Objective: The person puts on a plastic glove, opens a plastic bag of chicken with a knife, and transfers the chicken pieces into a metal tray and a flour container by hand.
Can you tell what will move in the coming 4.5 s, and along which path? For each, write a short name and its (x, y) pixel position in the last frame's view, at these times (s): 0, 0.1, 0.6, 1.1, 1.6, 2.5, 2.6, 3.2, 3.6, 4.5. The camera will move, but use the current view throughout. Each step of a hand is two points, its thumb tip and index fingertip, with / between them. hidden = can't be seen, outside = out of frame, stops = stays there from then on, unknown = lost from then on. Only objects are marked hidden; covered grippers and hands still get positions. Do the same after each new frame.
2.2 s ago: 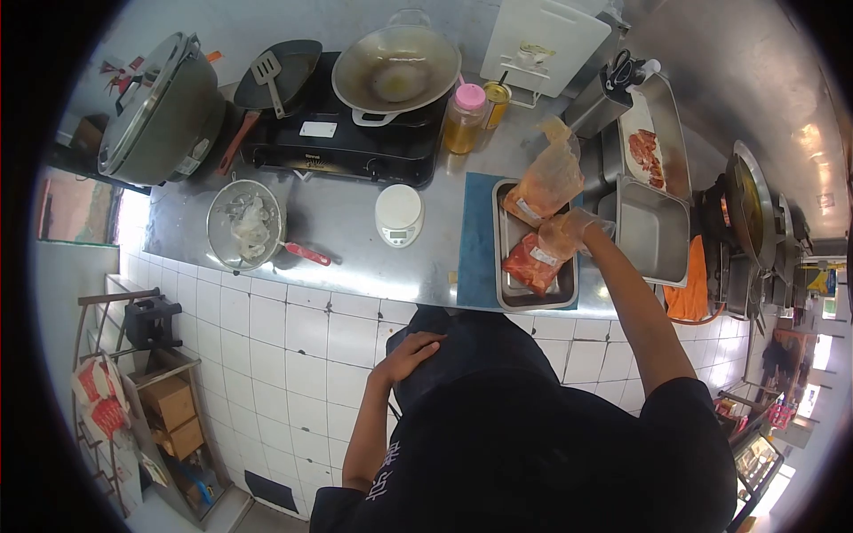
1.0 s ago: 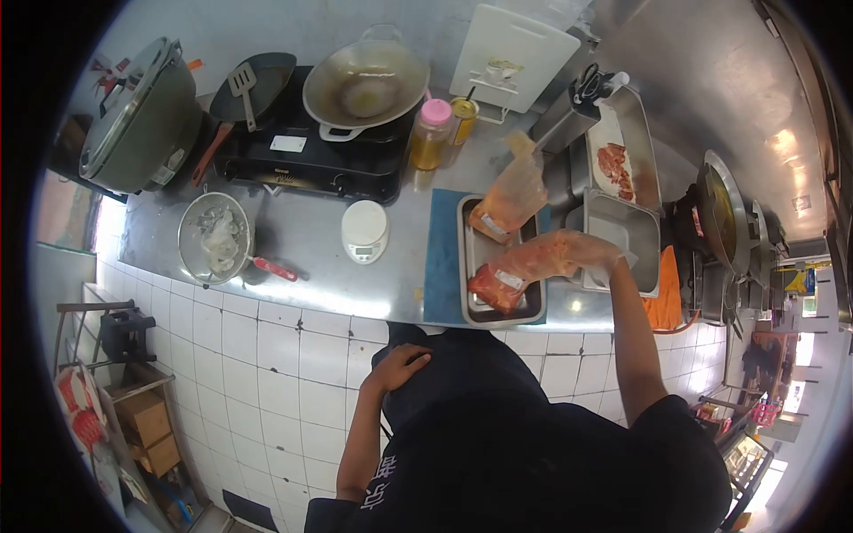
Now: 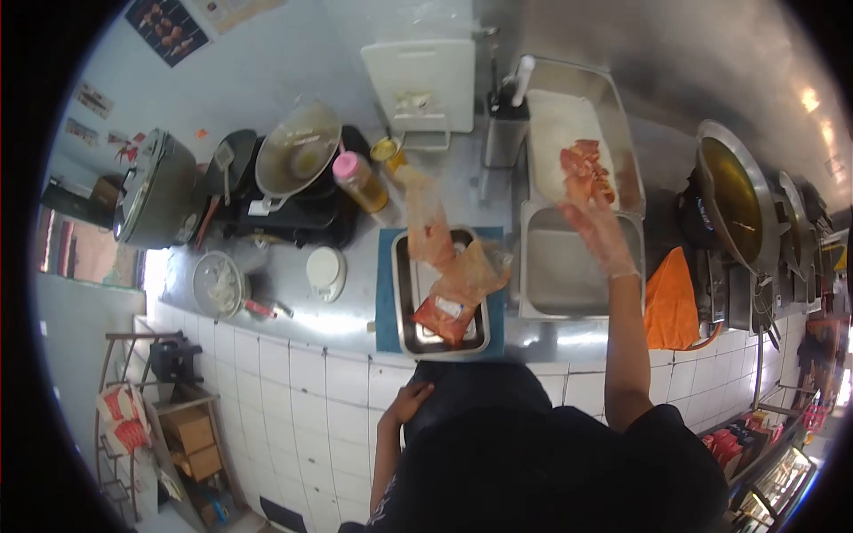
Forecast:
plastic bag of red marinated chicken: (460, 293) (460, 293) (456, 299) (459, 300) (460, 308) (484, 300) (484, 300) (482, 290) (470, 299) (461, 306)
red chicken piece: (578, 191) (561, 189) stops
red chicken piece: hidden hidden hidden hidden hidden (507, 289) (509, 288) (567, 174) (540, 173) (540, 173)
left hand: (433, 388)/(431, 388) (428, 384)/(427, 384) (408, 357)/(413, 351) (400, 328)/(404, 323) (385, 334)/(391, 330) (387, 315)/(393, 309) (388, 315)/(393, 310) stops
right hand: (583, 200)/(577, 185) (581, 200)/(574, 188) (476, 279)/(467, 273) (457, 294)/(451, 286) (469, 303)/(466, 294) (490, 295)/(489, 284) (496, 293)/(496, 281) (553, 191)/(555, 177) (486, 289)/(481, 286) (458, 303)/(454, 297)

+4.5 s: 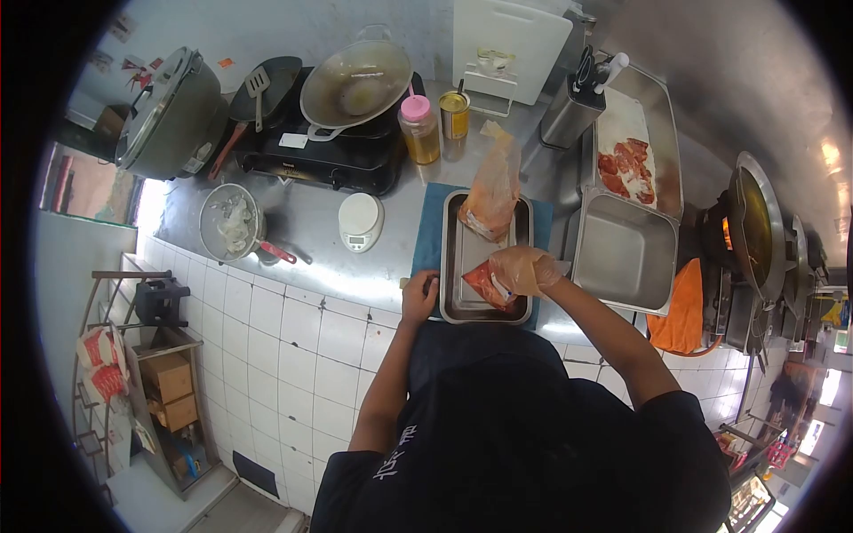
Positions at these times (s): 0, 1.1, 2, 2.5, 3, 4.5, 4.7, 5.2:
plastic bag of red marinated chicken: (507, 276) (520, 275) (535, 264) (535, 264) (530, 266) (509, 280) (497, 287) (505, 294)
red chicken piece: hidden hidden (602, 239) (600, 249) (584, 253) (610, 178) hidden hidden
right hand: (504, 272)/(499, 265) (523, 293)/(521, 274) (600, 242)/(594, 230) (596, 252)/(589, 245) (582, 256)/(575, 255) (496, 290)/(490, 283) (492, 293)/(484, 278) (493, 301)/(495, 295)

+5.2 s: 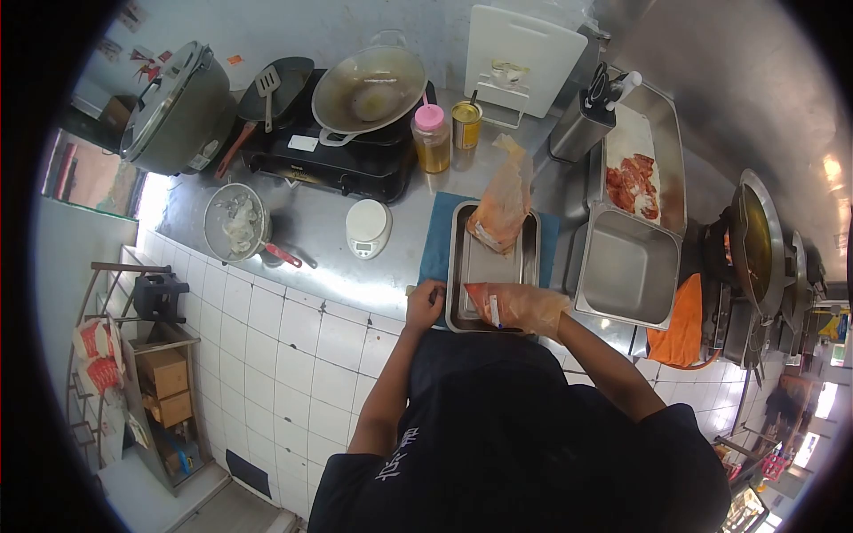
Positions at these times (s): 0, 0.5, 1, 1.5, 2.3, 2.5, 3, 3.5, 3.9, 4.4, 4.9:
plastic bag of red marinated chicken: (513, 306) (550, 296) (560, 297) (560, 297) (514, 295) (520, 304) (533, 306) (522, 304) stops
red chicken piece: hidden (582, 296) (647, 217) (629, 183) hidden hidden hidden hidden hidden hidden hidden
handful of red chicken pieces: hidden hidden hidden hidden hidden hidden hidden hidden hidden (521, 303) (566, 297)
left hand: (440, 290)/(443, 286) (442, 288)/(443, 286) (442, 289)/(443, 287) (440, 288)/(441, 287) (441, 291)/(443, 287) (441, 290)/(443, 285) (440, 291)/(442, 286) (441, 289)/(443, 286) (442, 289)/(444, 286) (472, 286)/(482, 266) (458, 283)/(461, 279)
right hand: (501, 313)/(503, 308) (563, 309)/(560, 303) (653, 211)/(659, 208) (645, 270)/(641, 273) (509, 295)/(503, 292) (528, 304)/(525, 298) (520, 297)/(519, 289) (500, 308)/(500, 307) (506, 296)/(512, 294) (521, 309)/(506, 304) (569, 302)/(561, 289)

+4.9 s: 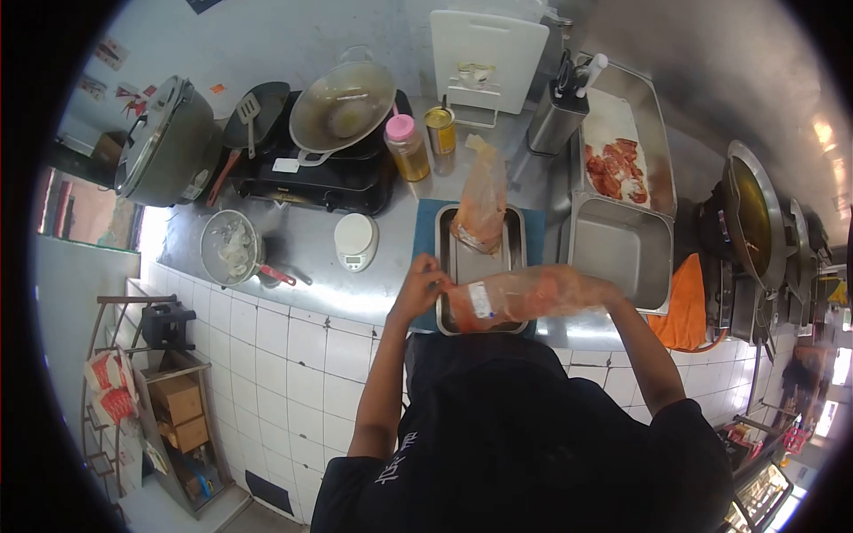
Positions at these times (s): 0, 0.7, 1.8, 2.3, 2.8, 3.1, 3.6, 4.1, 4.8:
plastic bag of red marinated chicken: (507, 298) (505, 280) (476, 298) stops
plastic bag of pale orange chicken: (481, 201) (481, 201) (481, 201) (483, 203) (481, 208) (479, 209) (493, 220) (506, 238) (507, 248)
handful of red chicken pieces: (549, 290) (619, 168) (604, 155) hidden hidden hidden hidden hidden hidden
left hand: (444, 287)/(446, 283) (437, 295)/(436, 280) (407, 356)/(423, 348) (410, 287)/(408, 295) (413, 288)/(414, 289) (420, 266)/(421, 261) (423, 275)/(424, 264) stops
right hand: (556, 295)/(548, 283) (634, 198)/(629, 182) (516, 255)/(510, 240) (496, 203)/(491, 200) (474, 220)/(476, 211) (468, 223)/(472, 216) (497, 227)/(499, 220) (499, 241)/(501, 232) (499, 255)/(501, 244)

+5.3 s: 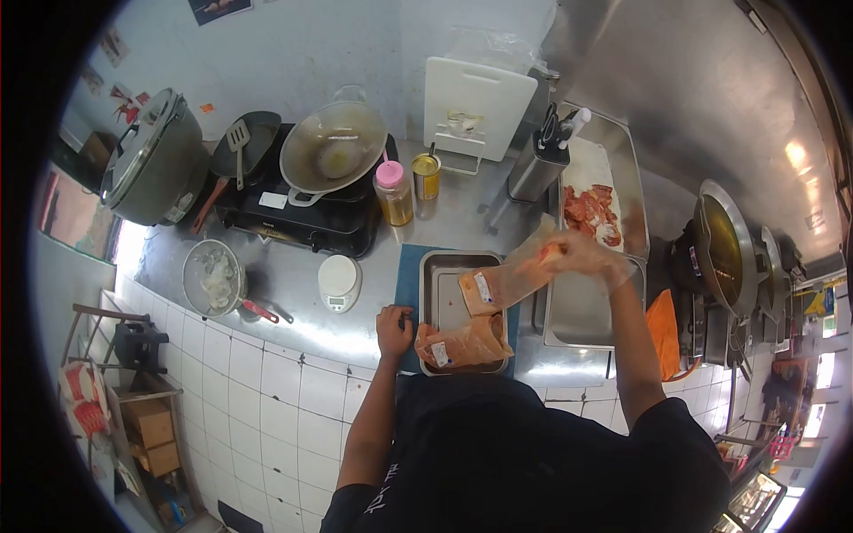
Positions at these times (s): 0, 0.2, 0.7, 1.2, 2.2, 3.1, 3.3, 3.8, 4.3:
plastic bag of pale orange chicken: (508, 276) (509, 276) (505, 277) (496, 276) (478, 297) (509, 271) (504, 276) (510, 281) (488, 286)
pale orange chicken piece: (549, 255) (587, 213) (586, 215) hidden hidden hidden hidden hidden hidden
handful of pale orange chicken pieces: hidden hidden hidden hidden hidden (500, 281) (499, 285) (514, 292) (522, 277)
left hand: (406, 318)/(409, 311) (407, 318)/(409, 311) (406, 319)/(410, 311) (406, 319)/(409, 311) (406, 318)/(410, 311) (404, 306)/(402, 294) (429, 292)/(430, 271) (443, 291)/(442, 287) (424, 292)/(423, 289)
right hand: (548, 265)/(542, 253) (588, 223)/(589, 203) (520, 284)/(516, 278) (475, 302)/(475, 285) (450, 325)/(453, 311) (489, 286)/(488, 277) (491, 288)/(489, 279) (506, 286)/(503, 280) (536, 284)/(530, 280)

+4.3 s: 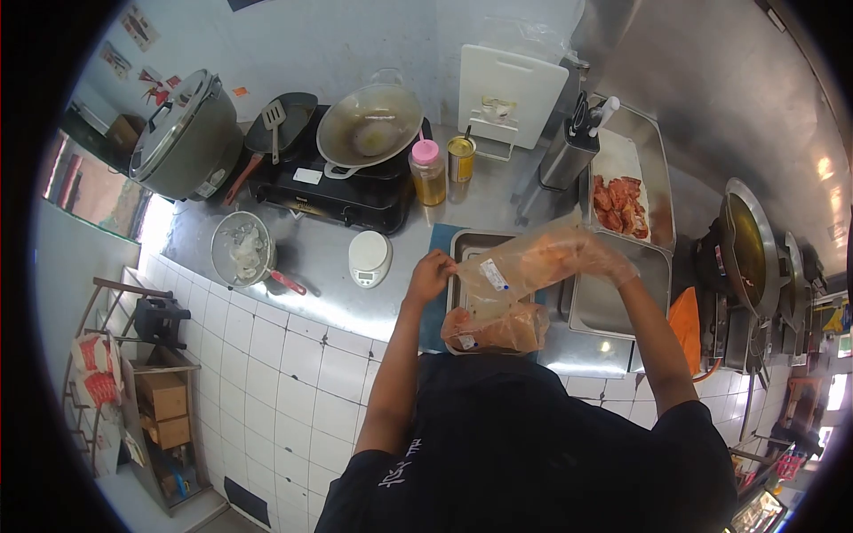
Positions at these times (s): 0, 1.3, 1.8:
plastic bag of pale orange chicken: (517, 265) (498, 261) (499, 258)
handful of pale orange chicken pieces: (552, 255) (609, 201) (609, 201)
left hand: (454, 269)/(452, 266) (456, 300)/(449, 299) (466, 277)/(456, 271)
right hand: (564, 264)/(559, 260) (564, 329)/(560, 324) (524, 325)/(535, 309)

